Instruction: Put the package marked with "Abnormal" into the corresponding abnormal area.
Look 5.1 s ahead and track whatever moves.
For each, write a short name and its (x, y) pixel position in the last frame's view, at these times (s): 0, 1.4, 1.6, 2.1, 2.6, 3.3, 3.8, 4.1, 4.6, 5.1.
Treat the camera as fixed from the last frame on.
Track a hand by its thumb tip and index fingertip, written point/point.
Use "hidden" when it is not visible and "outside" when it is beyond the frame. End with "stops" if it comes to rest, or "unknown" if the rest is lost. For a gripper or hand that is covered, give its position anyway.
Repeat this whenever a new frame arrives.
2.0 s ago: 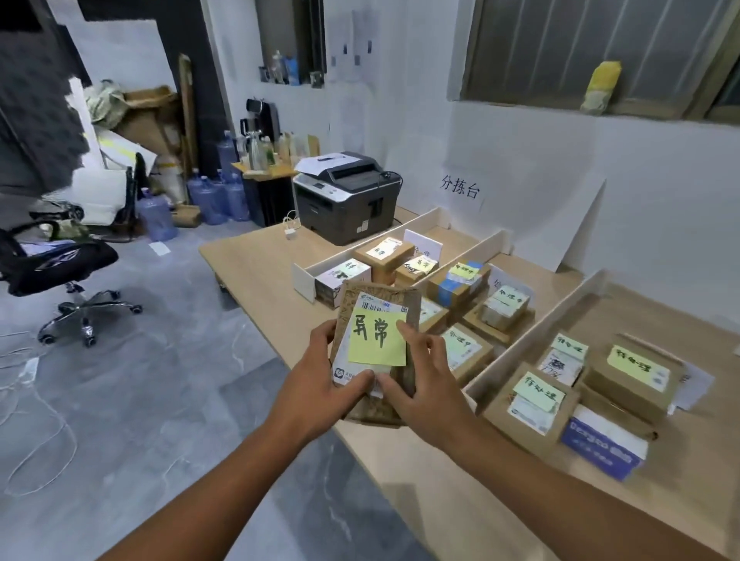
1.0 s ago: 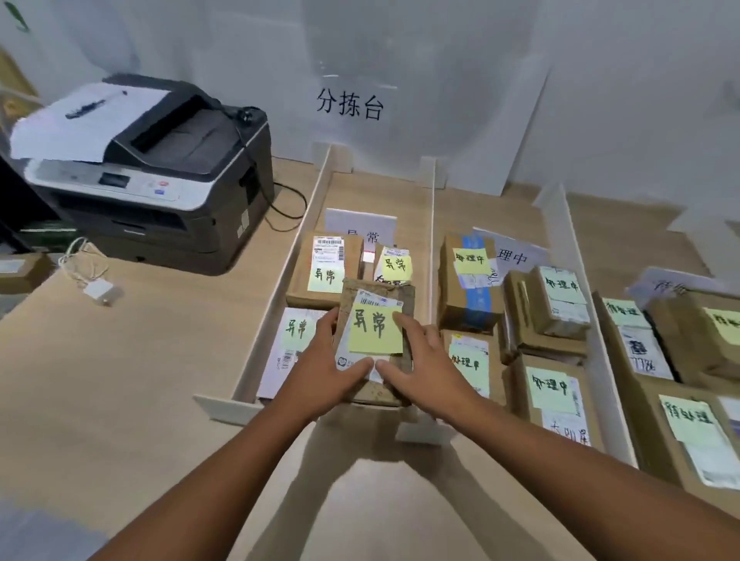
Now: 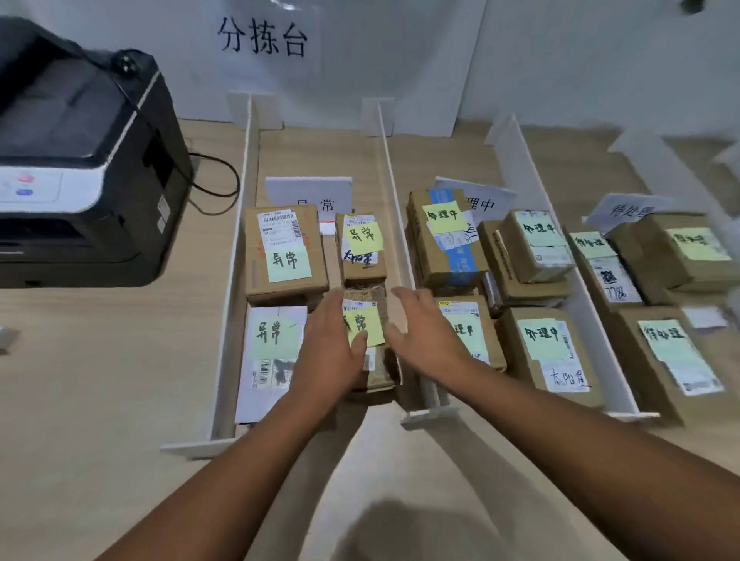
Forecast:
left hand: (361, 333)/(340, 290) outside outside outside outside outside outside outside outside outside
right hand: (385, 324)/(391, 286) outside outside outside outside outside outside outside outside outside

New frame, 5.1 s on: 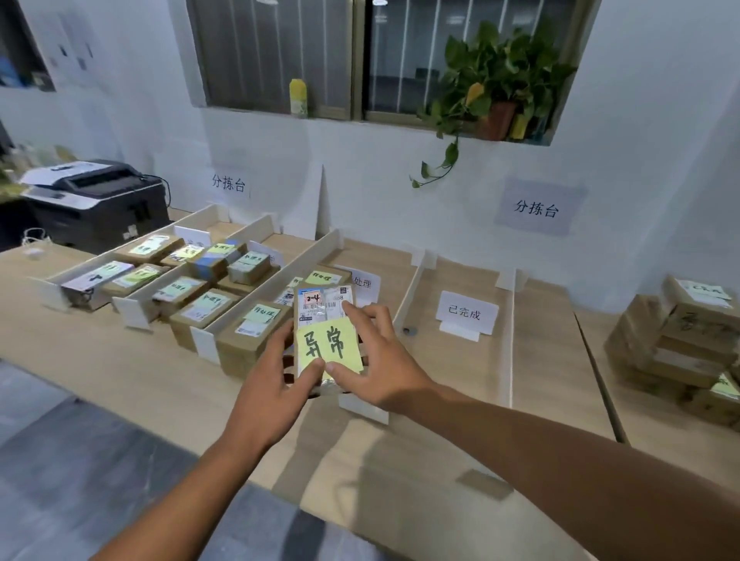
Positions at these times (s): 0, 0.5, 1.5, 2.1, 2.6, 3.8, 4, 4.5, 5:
small box with yellow Abnormal note: (326, 337) (184, 287) (98, 248) (145, 230) (151, 229) hidden hidden hidden hidden
left hand: (318, 359)/(300, 314) (165, 285)/(151, 263) (69, 239)/(74, 226) (120, 216)/(128, 209) (131, 220)/(139, 214) (153, 371)/(236, 347) (270, 419)/(339, 389) (606, 547)/(643, 498) outside
right hand: (327, 360)/(346, 298) (171, 289)/(188, 254) (70, 241)/(92, 220) (128, 222)/(149, 211) (134, 217)/(153, 209) (121, 434)/(165, 445) (245, 475)/(303, 494) outside outside

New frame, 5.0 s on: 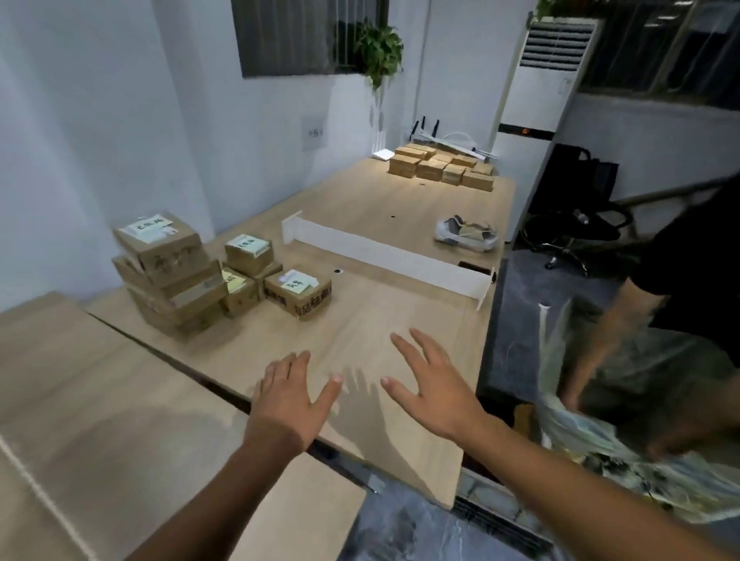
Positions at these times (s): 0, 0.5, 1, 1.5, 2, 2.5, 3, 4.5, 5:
brown box with green Abnormal note: (297, 291) (297, 291) (297, 287) (303, 288) (243, 261) hidden hidden hidden hidden
left hand: (334, 373)/(305, 347) (291, 293)/(271, 294) (298, 282)/(282, 278) (304, 291)/(282, 285) (252, 273)/(202, 251) unknown
right hand: (385, 376)/(395, 331) (323, 292)/(322, 273) (309, 283)/(306, 269) (317, 284)/(310, 271) (268, 259)/(251, 226) unknown

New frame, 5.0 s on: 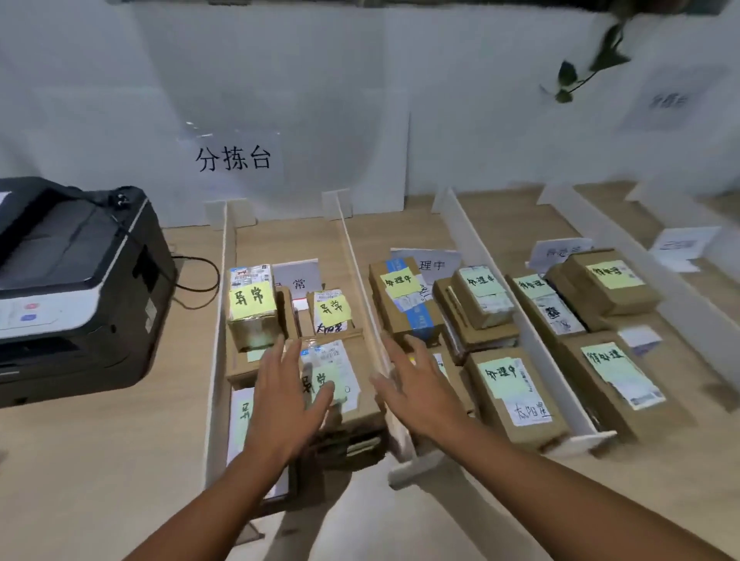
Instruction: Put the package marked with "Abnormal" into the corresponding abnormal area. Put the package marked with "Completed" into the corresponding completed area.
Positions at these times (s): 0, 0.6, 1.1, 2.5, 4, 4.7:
left hand: (328, 380)/(296, 339) outside outside outside outside outside
right hand: (374, 370)/(386, 328) outside outside outside outside outside

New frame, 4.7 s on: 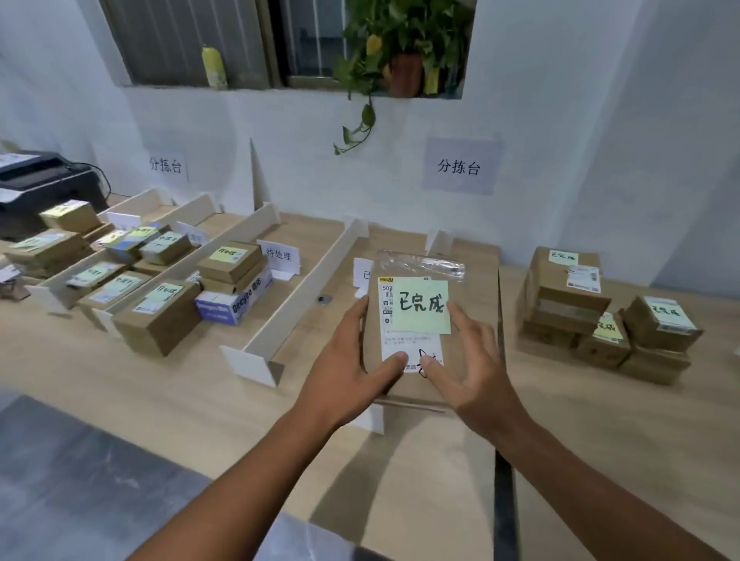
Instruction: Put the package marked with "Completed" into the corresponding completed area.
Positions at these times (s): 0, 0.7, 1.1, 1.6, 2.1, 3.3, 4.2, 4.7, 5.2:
clear-taped box with green Completed note: (416, 330) (235, 347) (299, 317) (328, 297) (332, 292) hidden (335, 291) stops
large flat box with green Completed note: (568, 286) (568, 286) (568, 286) (568, 286) (568, 286) (571, 271) (473, 244) (334, 309) (322, 342)
left hand: (403, 354)/(372, 292) (199, 376)/(187, 310) (279, 325)/(272, 290) (317, 296)/(310, 282) (323, 293)/(315, 277) (567, 269)/(536, 255) (462, 244)/(441, 225) (317, 312)/(307, 289) (301, 339)/(294, 316)
right hand: (425, 361)/(450, 305) (228, 378)/(270, 321) (293, 334)/(323, 300) (324, 300)/(340, 282) (331, 297)/(349, 283) (598, 270)/(613, 258) (486, 250)/(502, 223) (337, 310)/(365, 282) (315, 346)/(347, 314)

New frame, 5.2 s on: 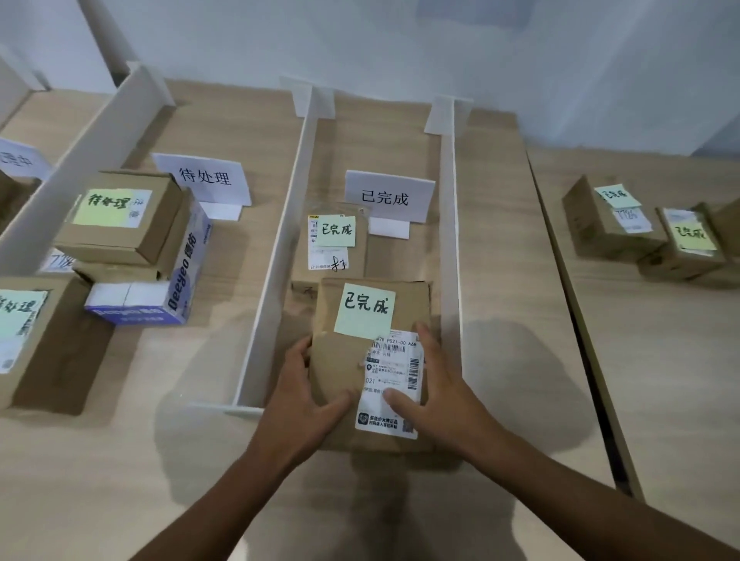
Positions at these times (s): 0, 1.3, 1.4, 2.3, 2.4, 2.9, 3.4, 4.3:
large flat box with green Completed note: (372, 361) (390, 288) stops
box marked 7786 with green Completed note: (612, 217) (612, 217) (612, 217) (611, 220) (611, 218) (605, 189) (428, 210) (328, 219)
left hand: (356, 391)/(315, 336) (588, 275)/(567, 234) (639, 258)/(610, 218) (620, 200)/(585, 196) (612, 203)/(584, 198) (600, 190)/(577, 162) (424, 207)/(385, 172) (315, 202)/(300, 190)
right hand: (382, 394)/(418, 319) outside outside (640, 195)/(650, 179) (635, 192)/(647, 178) (646, 176)/(678, 131) (459, 209)/(472, 158) (357, 204)/(374, 173)

